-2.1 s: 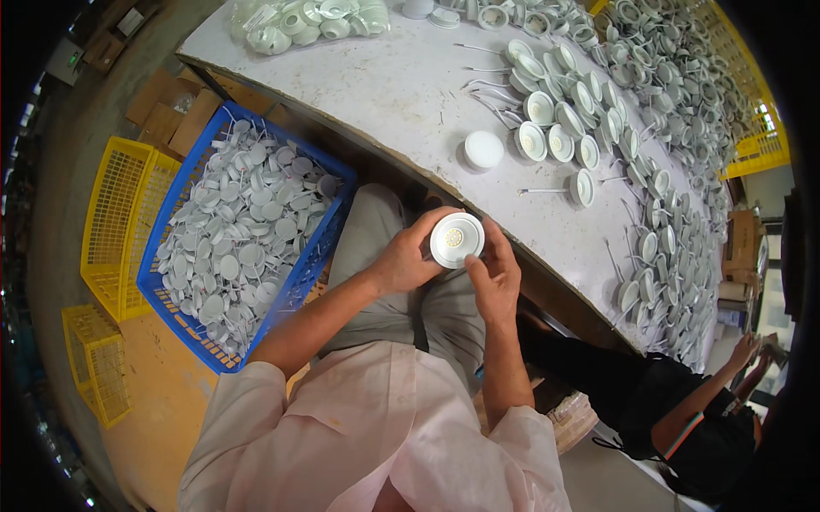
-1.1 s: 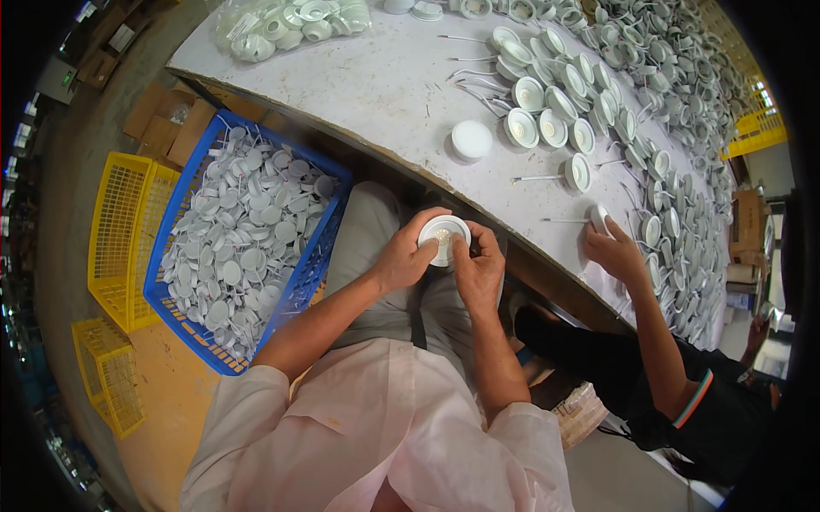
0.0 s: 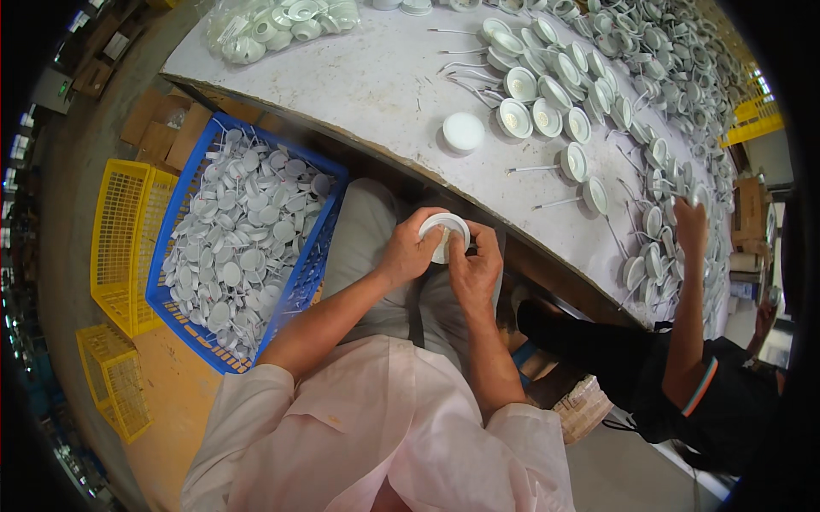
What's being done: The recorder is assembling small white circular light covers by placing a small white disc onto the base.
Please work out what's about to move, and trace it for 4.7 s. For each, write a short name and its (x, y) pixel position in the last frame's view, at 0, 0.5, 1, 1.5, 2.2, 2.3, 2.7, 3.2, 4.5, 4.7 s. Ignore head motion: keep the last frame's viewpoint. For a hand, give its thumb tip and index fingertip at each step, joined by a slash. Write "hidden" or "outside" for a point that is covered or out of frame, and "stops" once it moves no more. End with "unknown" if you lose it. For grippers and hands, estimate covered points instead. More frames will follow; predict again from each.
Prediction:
white round light base with wire: (443, 237) (443, 236) (442, 235) (440, 235) (440, 236) (440, 237) (439, 237) (442, 238) (411, 222) (417, 221)
small white disc: (463, 129) (463, 129) (463, 129) (463, 129) (463, 129) (463, 129) (463, 129) (463, 129) (491, 143) (487, 175)
left hand: (439, 228)/(444, 213) (436, 241)/(444, 213) (434, 245)/(444, 211) (433, 233)/(443, 211) (435, 231)/(442, 214) (435, 231)/(442, 215) (435, 232)/(441, 217) (439, 270)/(443, 208) (421, 248)/(408, 194) (426, 247)/(413, 192)
right hand: (458, 236)/(462, 227) (456, 234)/(461, 227) (456, 233)/(461, 225) (452, 232)/(457, 227) (451, 232)/(460, 229) (450, 232)/(460, 229) (450, 233)/(459, 230) (451, 234)/(459, 228) (502, 150)/(497, 158) (496, 179)/(490, 180)

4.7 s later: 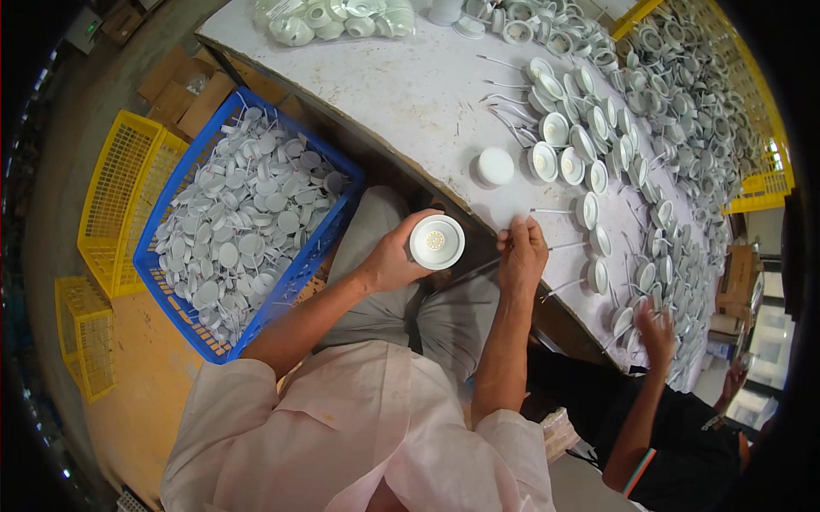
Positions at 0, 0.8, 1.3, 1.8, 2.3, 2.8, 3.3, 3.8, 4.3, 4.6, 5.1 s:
white round light base with wire: (437, 242) (473, 247) (491, 245) (493, 246) (497, 250) (499, 256) (504, 250) (508, 248) (495, 239) (484, 227) (470, 216)
small white disc: (510, 211) (531, 216) (531, 216) (531, 216) (531, 216) (531, 216) (531, 216) (531, 216) (531, 216) (528, 211) (536, 224)
left hand: (441, 269)/(439, 213) (464, 265)/(480, 222) (486, 240)/(495, 224) (493, 241)/(498, 225) (492, 242)/(499, 227) (499, 249)/(503, 234) (496, 246)/(507, 230) (494, 278)/(517, 222) (487, 261)/(502, 212) (480, 253)/(488, 198) (466, 242)/(471, 187)
right hand: (517, 217)/(511, 216) (495, 262)/(507, 243) (507, 244)/(521, 232) (504, 244)/(517, 232) (505, 247)/(519, 240) (510, 251)/(522, 246) (517, 247)/(527, 244) (519, 246)/(529, 239) (525, 229)/(547, 219) (516, 224)/(540, 210) (541, 229)/(534, 234)

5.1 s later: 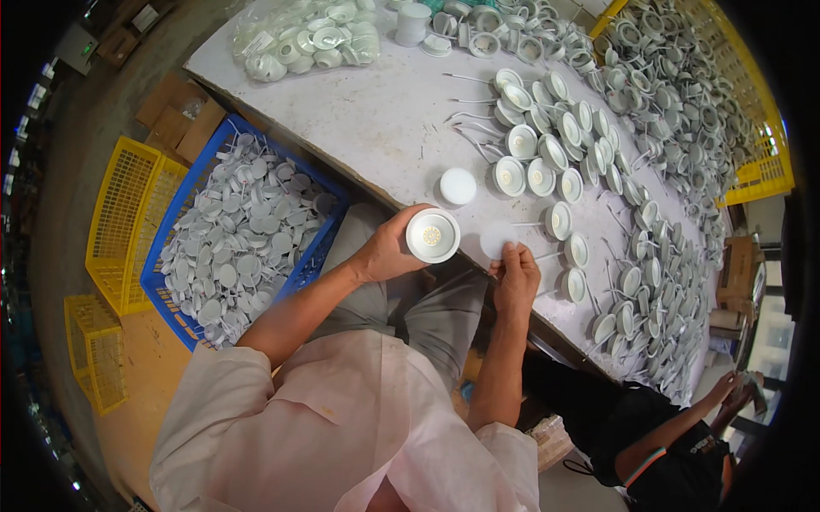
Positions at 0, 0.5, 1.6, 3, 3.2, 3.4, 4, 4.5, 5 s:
white round light base with wire: (575, 284) (575, 284) (575, 284) (523, 275) (420, 260) (398, 259) (375, 258) (400, 255) (407, 264)
small white disc: (498, 239) (472, 248) (426, 249) hidden hidden hidden hidden hidden hidden
small white disc: (457, 186) (457, 186) (457, 186) (457, 186) (457, 186) (457, 186) (475, 187) (441, 245) (406, 264)
left hand: (430, 261)/(434, 208) (429, 262)/(431, 212) (421, 255)/(427, 223) (235, 267)/(232, 257) (382, 295)/(385, 238) (403, 287)/(400, 234) (380, 283)/(374, 242) (402, 284)/(401, 233) (406, 275)/(410, 241)
right hand: (509, 243)/(502, 248) (480, 253)/(476, 253) (436, 251)/(444, 245) (499, 279)/(542, 267) (414, 282)/(445, 242) (397, 284)/(420, 238) (485, 189)/(489, 204) (452, 263)/(452, 249) (418, 295)/(414, 268)

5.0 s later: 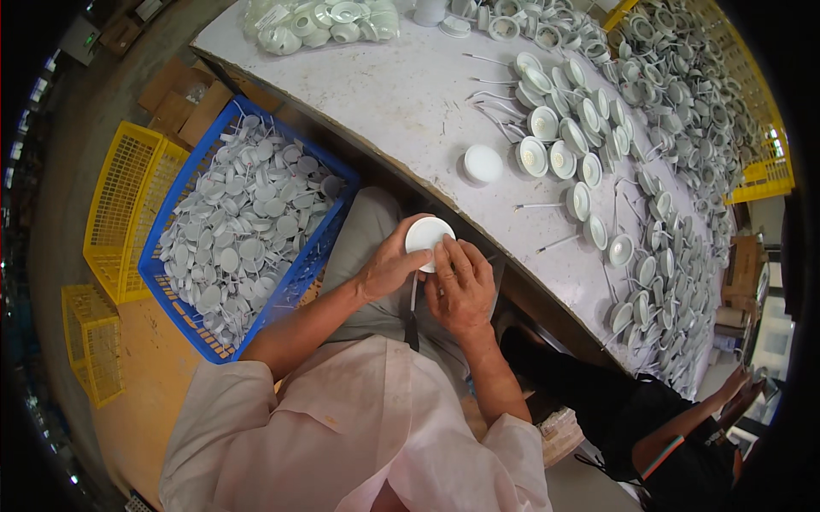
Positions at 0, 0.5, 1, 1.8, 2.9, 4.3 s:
white round light base with wire: (429, 243) (428, 249) (354, 217) hidden hidden hidden
white round light base with wire: (579, 201) (579, 201) (579, 201) (570, 202) (404, 245) (439, 248)
small white disc: (429, 242) (428, 248) (354, 216) hidden hidden hidden
small white disc: (483, 163) (483, 163) (483, 163) (483, 163) (486, 168) (440, 248)
left hand: (428, 255)/(431, 220) (430, 241)/(433, 224) (356, 223)/(354, 201) (298, 239)/(298, 225) (407, 272)/(402, 228) (434, 250)/(440, 225)
right hand: (439, 277)/(439, 247) (439, 278)/(438, 256) (470, 249)/(485, 225) (556, 208)/(591, 193) (501, 170)/(505, 188) (442, 278)/(438, 261)

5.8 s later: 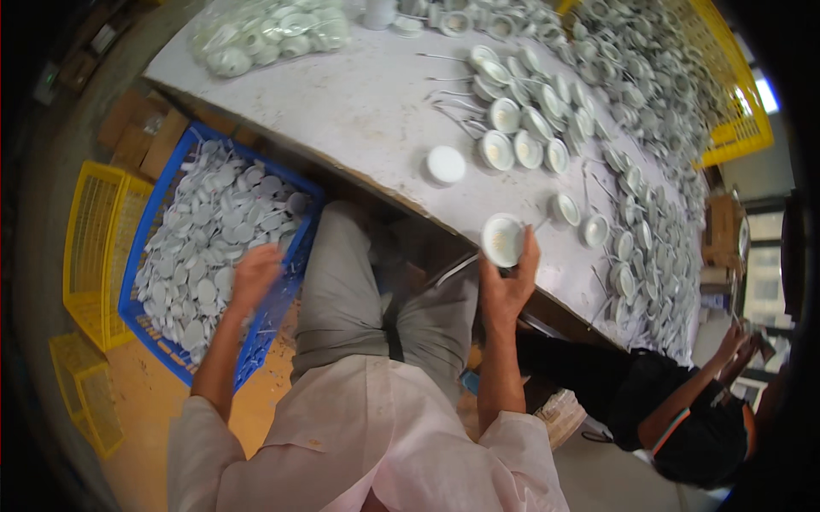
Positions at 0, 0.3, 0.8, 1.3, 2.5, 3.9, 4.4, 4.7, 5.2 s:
white round light base with wire: (504, 239) (387, 258) (359, 262) (370, 266) (403, 250) (401, 267) (222, 255) hidden hidden
white round light base with wire: hidden hidden hidden hidden (582, 257) (582, 257) (582, 257) (583, 260) (412, 253)
small white disc: (446, 164) (446, 164) (447, 162) (463, 174) (402, 247) (400, 267) (222, 255) hidden hidden
left hand: (268, 275)/(269, 258) (397, 285)/(391, 231) (370, 290)/(359, 241) (383, 293)/(371, 243) (409, 267)/(397, 221) (398, 265)/(400, 243) (215, 247)/(219, 246) (182, 286)/(176, 286) (405, 293)/(409, 218)
right hand: (482, 254)/(524, 228) (388, 289)/(402, 232) (453, 159)/(467, 169) (475, 173)/(471, 186) (417, 251)/(424, 256) (411, 261)/(420, 270) (569, 257)/(594, 261) (570, 264)/(597, 264) (413, 276)/(440, 236)

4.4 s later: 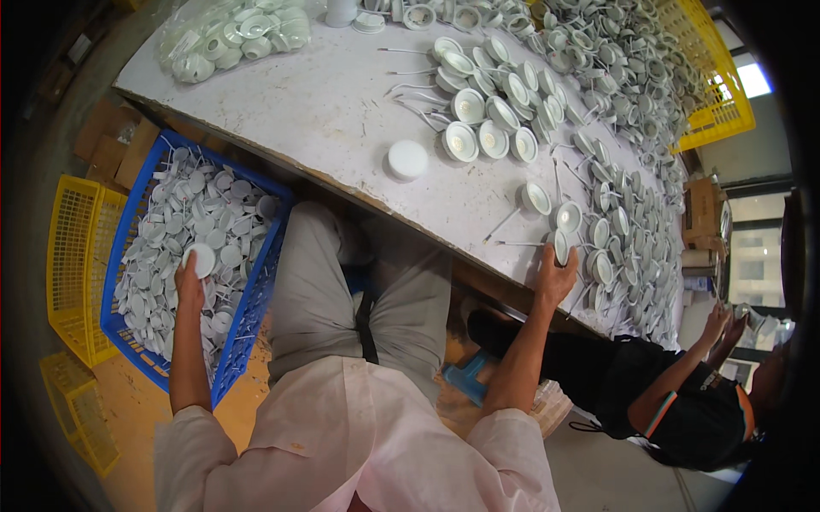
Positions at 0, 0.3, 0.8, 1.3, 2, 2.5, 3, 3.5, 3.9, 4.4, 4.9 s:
white round light base with wire: (560, 247) (560, 249) (375, 250) (309, 264) (307, 278) (274, 267) (299, 216) (329, 218) (363, 230) (381, 240) (387, 248)
small white disc: (407, 157) (407, 157) (407, 157) (407, 157) (421, 159) (447, 167) (456, 167) (404, 217) (373, 234) (380, 240) (385, 248)
left hand: (192, 253)/(196, 252) (163, 294)/(158, 294) (373, 291)/(375, 214) (324, 289)/(311, 240) (322, 300)/(311, 254) (293, 290)/(287, 241) (318, 246)/(306, 176) (343, 245)/(324, 179) (361, 255)/(352, 194) (380, 256)/(373, 206) (379, 256)/(376, 221)
right hand: (547, 247)/(573, 251) (547, 254)/(576, 253) (381, 273)/(404, 231) (424, 159)/(443, 160) (439, 153)/(440, 170) (465, 166)/(459, 174) (468, 166)/(458, 172) (428, 209)/(420, 217) (390, 234)/(391, 232) (387, 242)/(400, 241) (388, 249)/(401, 255)

